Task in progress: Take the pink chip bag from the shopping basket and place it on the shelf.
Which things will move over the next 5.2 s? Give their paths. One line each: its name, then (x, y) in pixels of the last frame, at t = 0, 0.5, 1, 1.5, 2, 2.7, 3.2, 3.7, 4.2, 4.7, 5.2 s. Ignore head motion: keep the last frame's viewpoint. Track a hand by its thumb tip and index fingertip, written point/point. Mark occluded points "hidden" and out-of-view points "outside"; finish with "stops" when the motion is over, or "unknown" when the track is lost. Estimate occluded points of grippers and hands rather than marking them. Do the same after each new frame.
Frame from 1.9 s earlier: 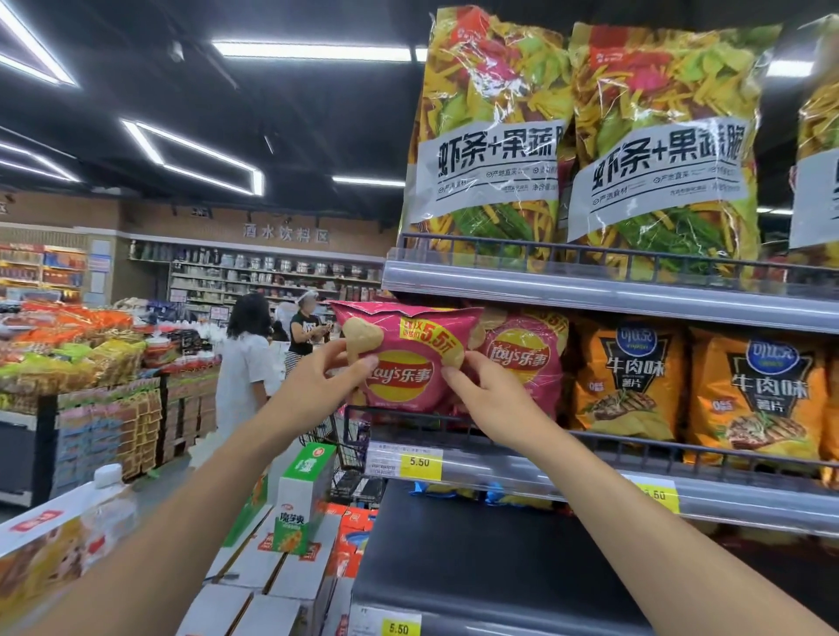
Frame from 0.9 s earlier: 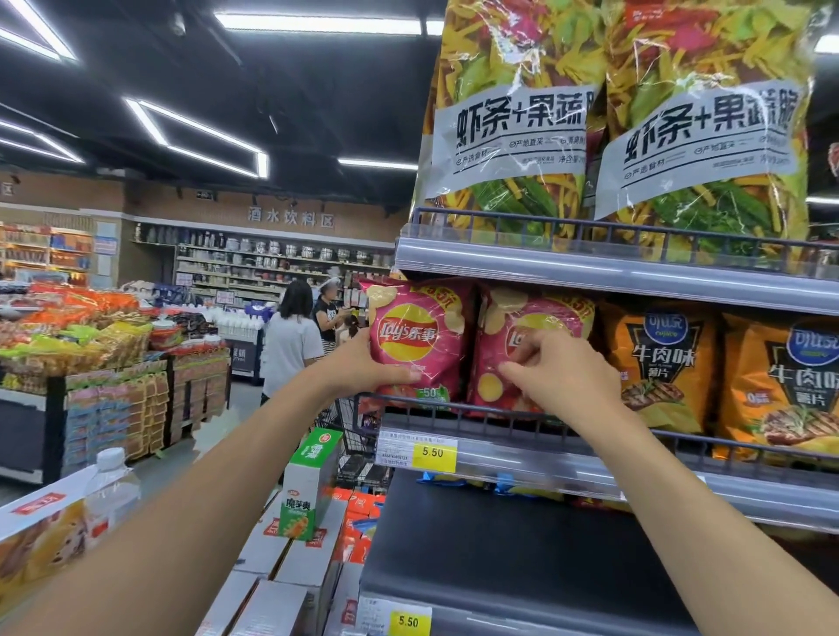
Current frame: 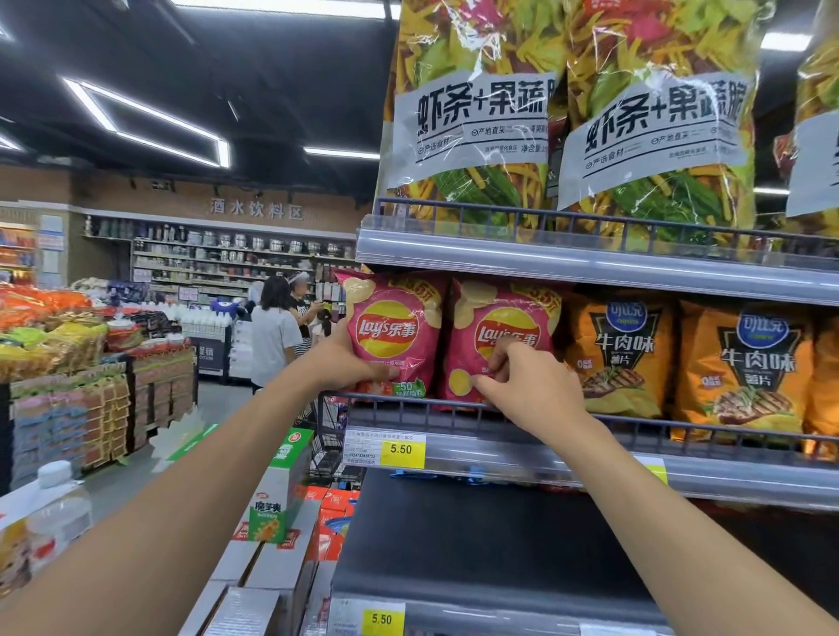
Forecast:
left hand: (405, 383)/(368, 332) (396, 383)/(361, 357) (755, 635)/(636, 489) outside unknown
right hand: (467, 372)/(491, 374) (502, 397)/(509, 369) outside unknown

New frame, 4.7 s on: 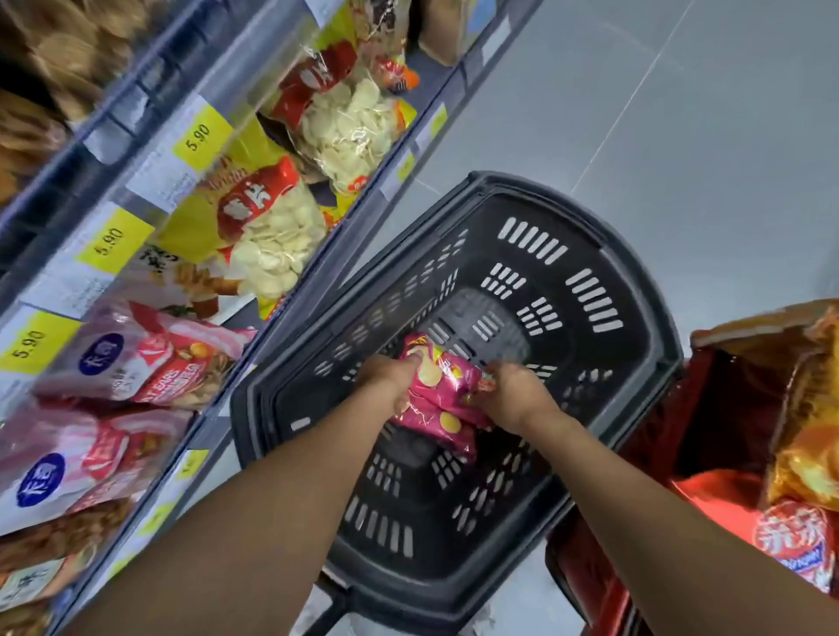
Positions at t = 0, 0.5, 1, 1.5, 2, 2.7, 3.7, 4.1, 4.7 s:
pink Lay's chip bag: (442, 378) (454, 370) (456, 363) (430, 366) (341, 389) (276, 387) hidden hidden hidden
pink Lay's chip bag: (437, 424) (437, 424) (438, 422) (440, 420) (442, 418) (415, 400) hidden hidden hidden
left hand: (421, 352)/(404, 375) (432, 352)/(431, 348) (386, 310)/(414, 296) (428, 335)/(426, 332) (340, 380)/(315, 354) (264, 380)/(238, 353) unknown
right hand: (475, 388)/(480, 375) (509, 389)/(514, 369) (503, 315)/(497, 302) (460, 348)/(474, 338) (456, 371)/(457, 381) (427, 428)/(436, 391) unknown

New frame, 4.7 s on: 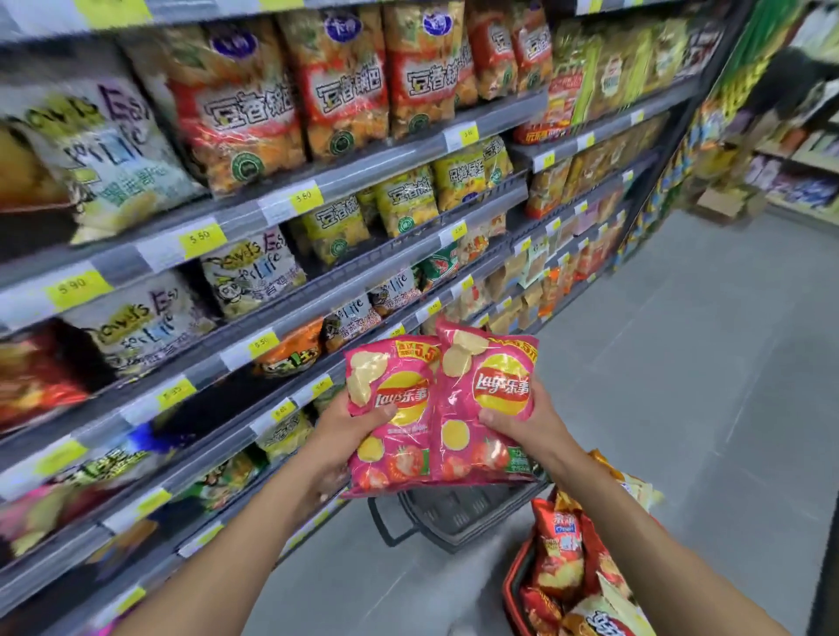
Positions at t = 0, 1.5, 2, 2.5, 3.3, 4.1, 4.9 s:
pink Lay's chip bag: (482, 404) outside hidden hidden hidden hidden hidden

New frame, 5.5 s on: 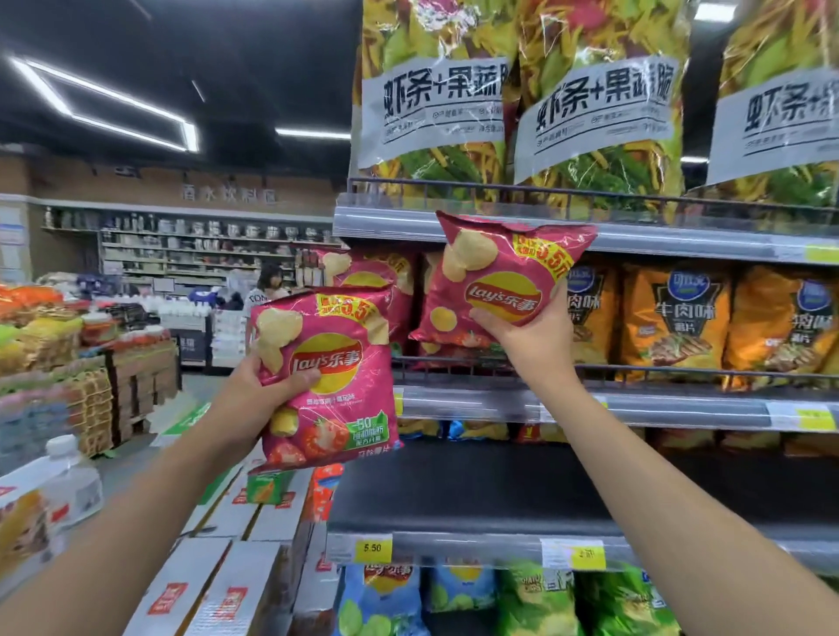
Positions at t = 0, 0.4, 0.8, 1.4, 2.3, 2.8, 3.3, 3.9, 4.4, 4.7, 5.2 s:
pink Lay's chip bag: (325, 379) (326, 381) (332, 385) (333, 392) (333, 392) (336, 386) (341, 364) (372, 260) (374, 304) stops
pink Lay's chip bag: (501, 285) (499, 298) (496, 312) (490, 308) (478, 306) (482, 307) (477, 304) (493, 299) stops
left hand: (326, 383)/(307, 351) (317, 393)/(314, 357) (324, 394)/(319, 359) (327, 399)/(323, 362) (337, 385)/(315, 363) (340, 381)/(321, 358) (332, 364)/(324, 337) (328, 271)/(318, 254) (319, 318)/(316, 311) (311, 309)/(289, 273) (324, 299)/(322, 247)
right hand: (471, 306)/(527, 268) (475, 326)/(519, 278) (476, 337)/(547, 270) (476, 311)/(501, 271) (450, 291)/(466, 247) (451, 282)/(511, 246) (462, 295)/(467, 292) (399, 272)/(406, 264) (397, 314)/(408, 299) (400, 305)/(426, 275) (391, 307)/(399, 261)

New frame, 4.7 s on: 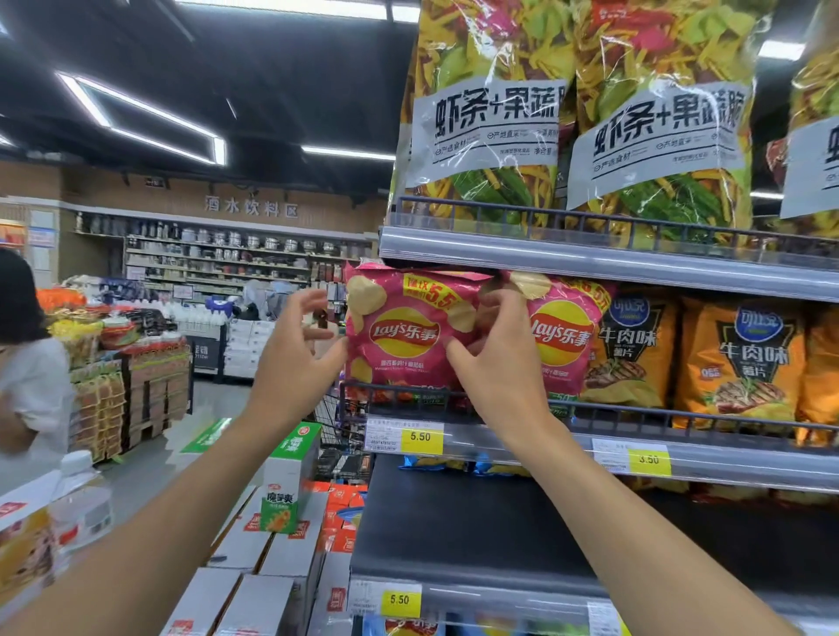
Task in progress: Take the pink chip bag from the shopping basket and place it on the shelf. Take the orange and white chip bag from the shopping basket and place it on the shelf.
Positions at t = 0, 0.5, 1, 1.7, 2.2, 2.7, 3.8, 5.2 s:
pink Lay's chip bag: (557, 334) (557, 334) (535, 338) (542, 341) (544, 340) (544, 340) hidden hidden
left hand: (351, 333)/(330, 294) (365, 323)/(367, 268) (370, 343)/(360, 284) (389, 357)/(376, 283) (446, 422)/(420, 335) outside unknown
right hand: (448, 334)/(479, 303) (438, 336)/(450, 286) (509, 341)/(527, 323) (532, 362)/(590, 316) (607, 432)/(644, 362) outside unknown

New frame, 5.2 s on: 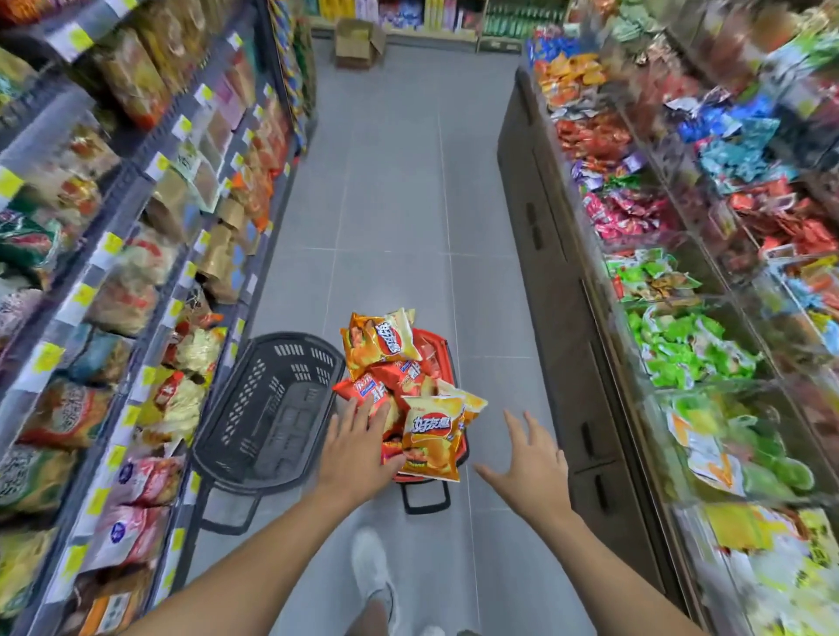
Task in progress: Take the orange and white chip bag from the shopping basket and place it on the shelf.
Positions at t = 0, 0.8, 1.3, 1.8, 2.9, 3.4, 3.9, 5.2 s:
orange and white chip bag: (433, 437) (433, 437) (432, 432) (387, 413) (369, 302) (284, 145) (20, 155) hidden
orange and white chip bag: (463, 404) (463, 404) (463, 404) (447, 420) (464, 315) (435, 174) (276, 127) hidden
left hand: (408, 449)/(385, 394) (424, 434)/(404, 419) (423, 439)/(413, 426) (380, 424)/(377, 412) (349, 313)/(346, 307) (251, 157)/(245, 150) outside unknown
right hand: (471, 457)/(510, 406) (471, 425)/(491, 417) (471, 428)/(484, 429) (455, 424)/(466, 427) (467, 318)/(471, 314) (439, 171)/(443, 164) (279, 127)/(283, 127) unknown

